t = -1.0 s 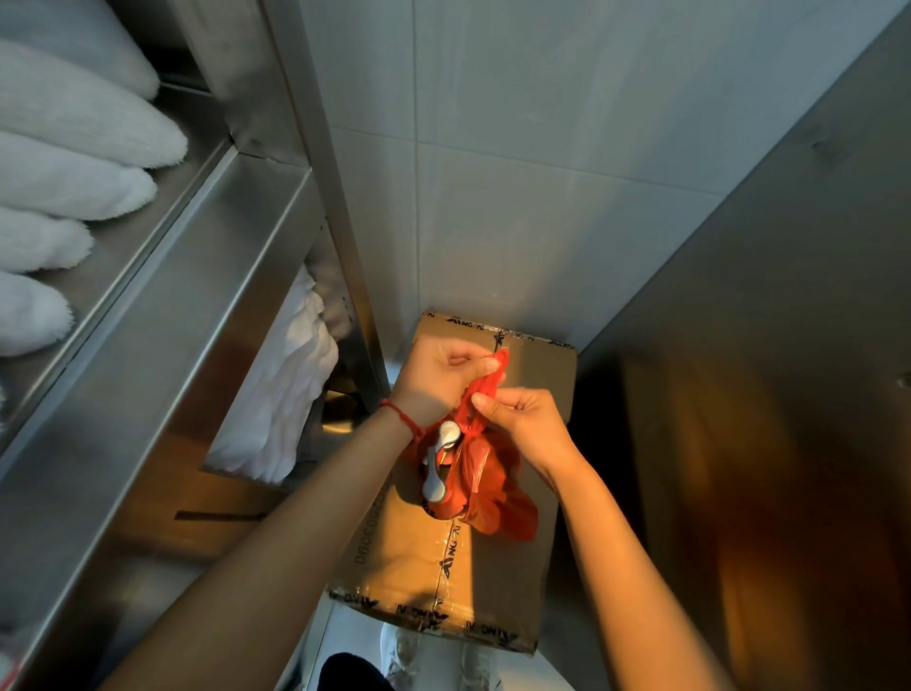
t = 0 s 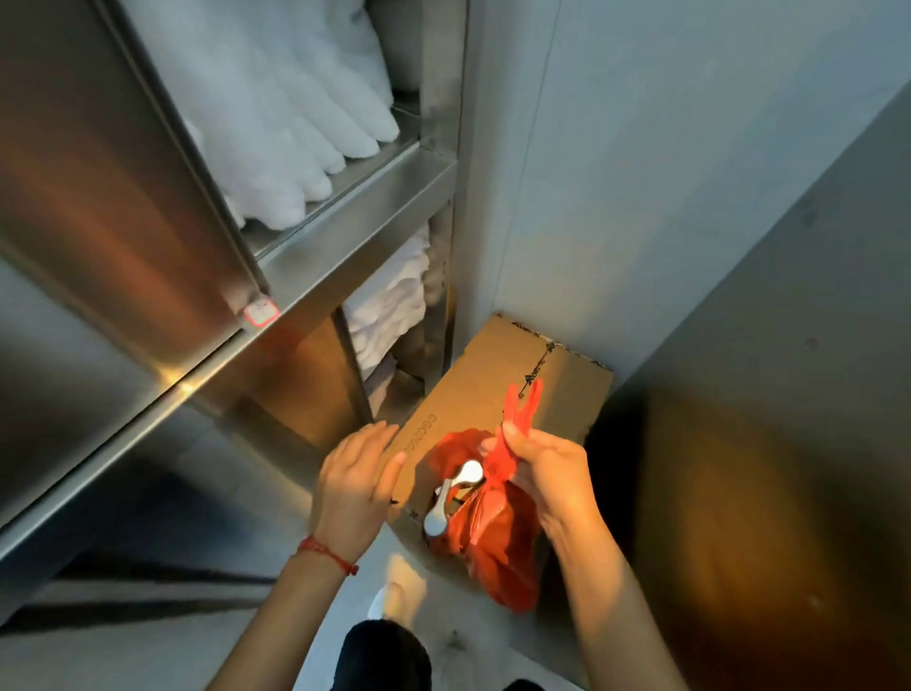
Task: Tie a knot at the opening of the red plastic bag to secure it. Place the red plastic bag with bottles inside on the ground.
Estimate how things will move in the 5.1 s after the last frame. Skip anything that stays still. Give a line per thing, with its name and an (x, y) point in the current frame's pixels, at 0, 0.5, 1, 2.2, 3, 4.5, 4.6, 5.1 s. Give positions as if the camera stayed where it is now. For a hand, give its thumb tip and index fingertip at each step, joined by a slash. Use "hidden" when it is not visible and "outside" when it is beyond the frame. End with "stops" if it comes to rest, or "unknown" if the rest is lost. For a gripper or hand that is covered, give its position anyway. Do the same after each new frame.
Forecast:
red plastic bag with bottles: (487, 517) outside outside hidden hidden hidden hidden hidden
left hand: (401, 454)/(396, 441) outside/(246, 674) outside unknown
right hand: (499, 424)/(489, 431) (449, 608)/(436, 623) outside unknown

